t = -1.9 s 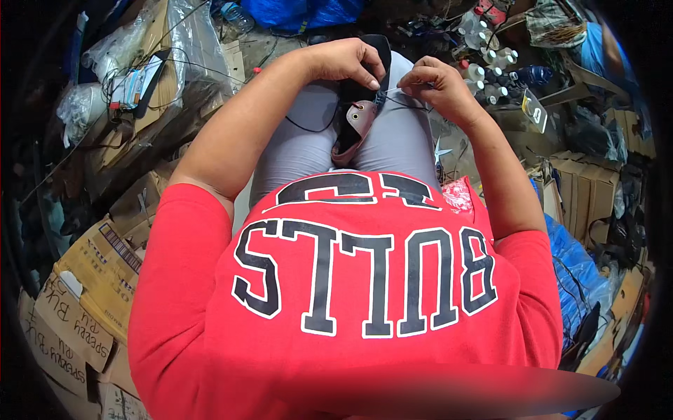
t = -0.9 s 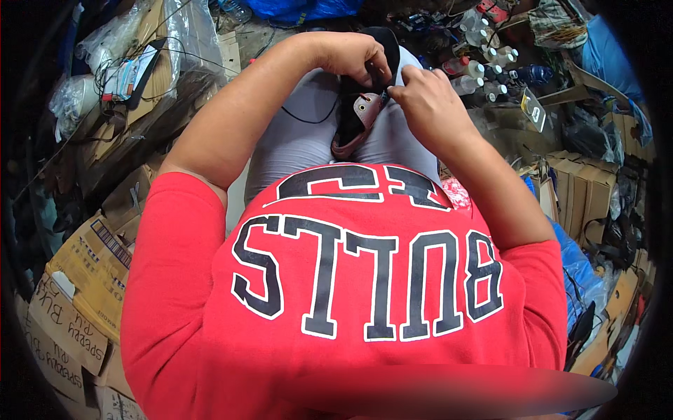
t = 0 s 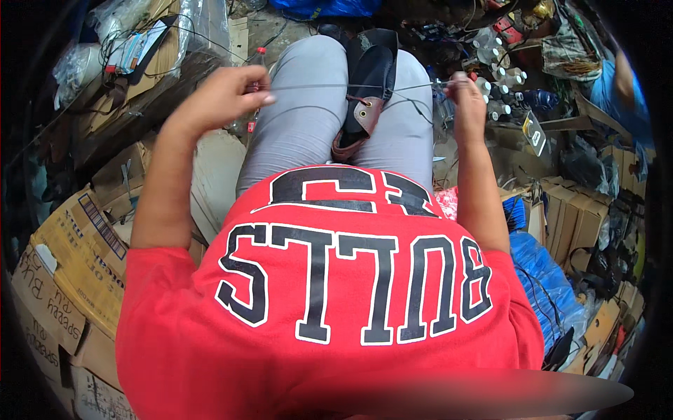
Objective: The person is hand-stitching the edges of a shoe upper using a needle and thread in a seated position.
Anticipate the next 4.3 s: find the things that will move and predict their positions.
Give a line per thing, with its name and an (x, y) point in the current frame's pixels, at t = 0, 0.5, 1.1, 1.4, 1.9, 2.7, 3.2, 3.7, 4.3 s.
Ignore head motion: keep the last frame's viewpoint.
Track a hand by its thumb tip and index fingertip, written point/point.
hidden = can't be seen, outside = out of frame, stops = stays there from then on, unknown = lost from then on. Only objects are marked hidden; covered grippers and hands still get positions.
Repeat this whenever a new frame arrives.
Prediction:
black and brown leather shoe upper: (367, 92) (367, 92) (367, 92) (368, 69) (391, 77) (373, 89) (383, 86) (381, 79) (368, 94)
black thread with needles: (394, 89) (393, 100) (401, 107) stops
left hand: (264, 100)/(260, 96) (250, 35)/(242, 61) (182, 51)/(179, 45) (370, 137)/(381, 113) (363, 110)/(379, 83) (345, 127)/(355, 106) (382, 129)/(366, 115) (375, 125)/(370, 106) (363, 84)/(362, 74)
right hand: (457, 75)/(447, 85) (473, 86)/(469, 107) (420, 70)/(419, 27) (389, 59)/(401, 48) (417, 69)/(423, 73) (397, 92)/(402, 85) (399, 78)/(415, 84) (393, 79)/(412, 85) (385, 78)/(402, 81)

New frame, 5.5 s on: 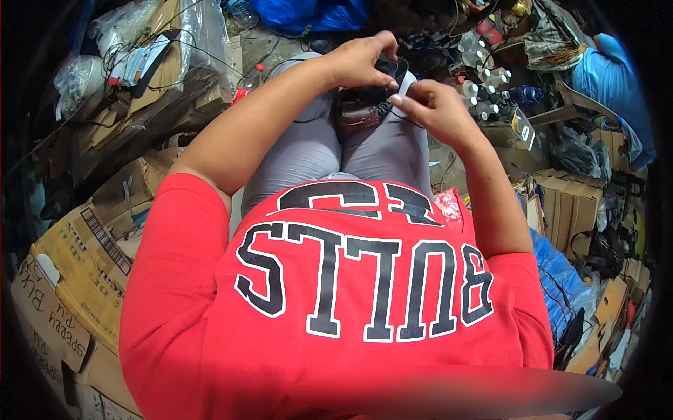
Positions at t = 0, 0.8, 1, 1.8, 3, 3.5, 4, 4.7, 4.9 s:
black thread with needles: (405, 115) (412, 116) (421, 114) (403, 94) (399, 87) (379, 71) (356, 93) (358, 75) (353, 80)
left hand: (393, 78)/(394, 51) (397, 93)/(393, 76) (394, 91)/(395, 79) (385, 93)/(400, 90) (385, 96)/(402, 86) (296, 105)/(299, 86) (198, 65)/(192, 68) (305, 82)/(325, 77) (314, 87)/(326, 83)
right hand: (395, 100)/(408, 104) (426, 118)/(439, 128) (431, 113)/(430, 110) (417, 112)/(407, 101) (405, 106)/(400, 96) (411, 116)/(399, 102) (408, 122)/(397, 105) stops

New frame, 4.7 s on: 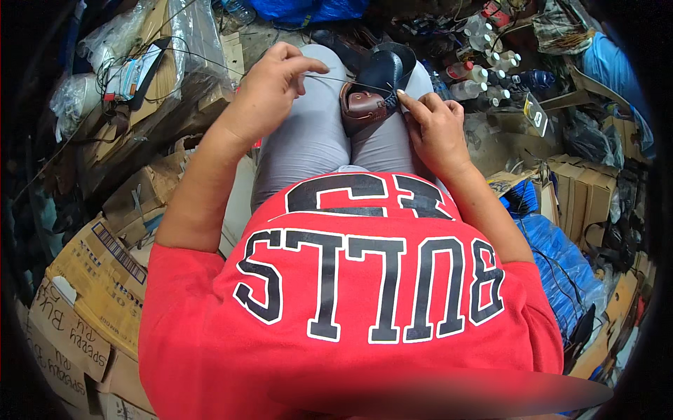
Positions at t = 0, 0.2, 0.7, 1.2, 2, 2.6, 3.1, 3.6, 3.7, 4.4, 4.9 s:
black and brown leather shoe upper: (375, 88) (374, 87) (376, 92) (375, 91) (376, 92) (380, 93) (377, 92) (380, 84) (385, 81) (374, 74) (374, 74)
black thread with needles: (347, 81) (344, 82) (391, 89) (390, 90) (391, 89) (391, 89) (408, 93) (413, 85) (418, 79) (404, 86) (406, 80)
left hand: (300, 82)/(320, 75) (311, 85)/(323, 80) (365, 83)/(377, 83) (363, 83)/(376, 82) (366, 91)/(373, 84) (385, 91)/(382, 82) (381, 89)/(376, 83) (377, 86)/(380, 84) (375, 83)/(378, 82) (251, 50)/(254, 48) (314, 24)/(313, 43)
right hand: (411, 117)/(401, 96) (414, 115)/(401, 95) (426, 103)/(404, 90) (426, 103)/(402, 90) (410, 107)/(401, 89) (399, 91)/(400, 88) (420, 103)/(426, 101) (441, 77)/(444, 74) (445, 75)/(448, 71) (475, 107)/(473, 107) (499, 69)/(482, 75)

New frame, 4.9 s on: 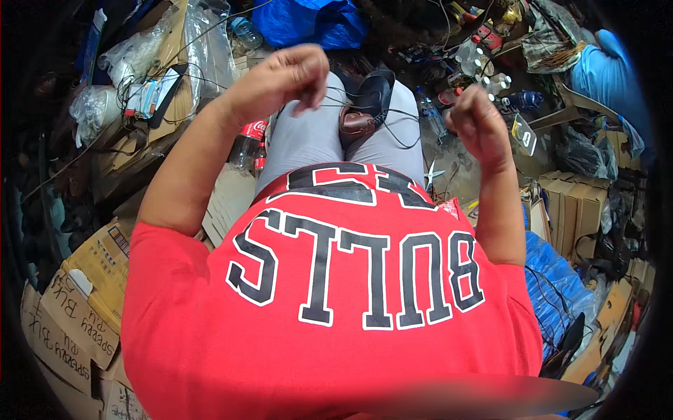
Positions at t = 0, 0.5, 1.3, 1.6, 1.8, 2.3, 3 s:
black thread with needles: (395, 113) (391, 114) (387, 114) (395, 124) (395, 124) (388, 118) (382, 117)
left hand: (315, 72)/(315, 86) (55, 79)/(50, 81) (235, 64)/(233, 72) (222, 52)/(219, 41) (363, 94)/(374, 69) (378, 111)/(379, 100) (372, 115)/(386, 114)
right hand: (475, 101)/(460, 108) (553, 222)/(556, 221) (466, 143)/(467, 147) (477, 151)/(472, 143) (429, 124)/(427, 115) (398, 121)/(396, 115) (399, 132)/(389, 120)

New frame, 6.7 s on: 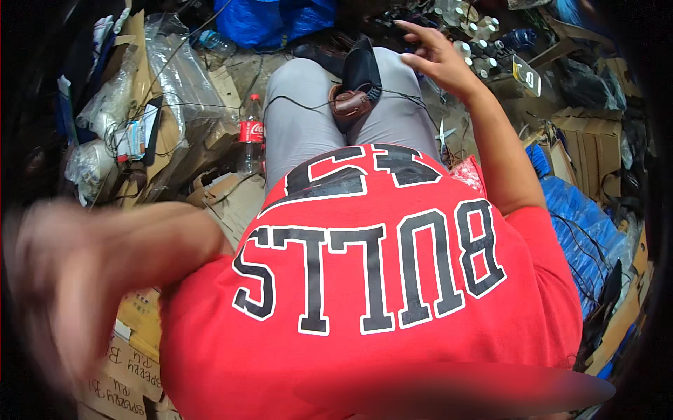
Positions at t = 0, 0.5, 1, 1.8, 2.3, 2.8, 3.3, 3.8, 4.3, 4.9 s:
black and brown leather shoe upper: (355, 86) (373, 83) (365, 95) stops
black thread with needles: (397, 94) (397, 94) (385, 85) (384, 87) (383, 90) (384, 89) (385, 89) (374, 85) (329, 115) (371, 87)
right hand: (414, 64)/(410, 33) (379, 73)/(399, 62) (382, 99)/(395, 96) (406, 97)/(396, 88) (401, 98)/(391, 91) (399, 94)/(390, 89) (404, 92)/(394, 91) (390, 94)/(384, 85) (397, 104)/(385, 92) (400, 92)/(388, 88)

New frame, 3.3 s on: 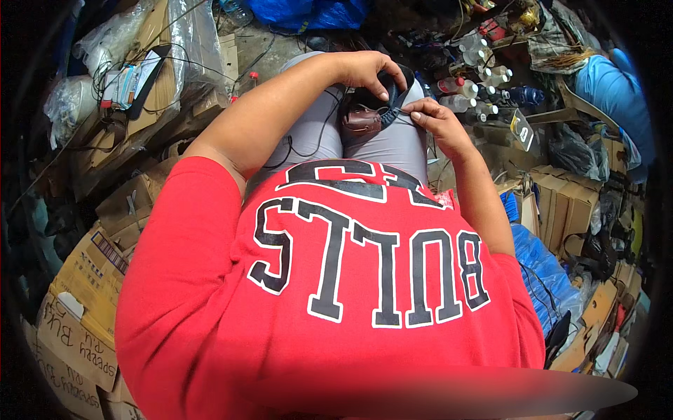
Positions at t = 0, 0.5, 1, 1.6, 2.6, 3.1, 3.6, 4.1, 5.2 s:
black thread with needles: (399, 109) (392, 103) (342, 121) (387, 104) (387, 104) (388, 104) (390, 106) (390, 107) (407, 107)
left hand: (382, 102)/(403, 91) (378, 84)/(395, 73) (334, 107)/(343, 105) (363, 101)/(374, 100) (370, 93)/(378, 92) (371, 97)/(377, 93) (371, 107)/(372, 99) stops
right hand: (412, 116)/(403, 112) (400, 114)/(396, 104) (403, 125)/(396, 111) (408, 115)/(398, 107) (405, 113)/(393, 105) (403, 109)/(398, 100) (399, 118)/(393, 104) (392, 110)/(395, 111) (421, 104)/(424, 99)

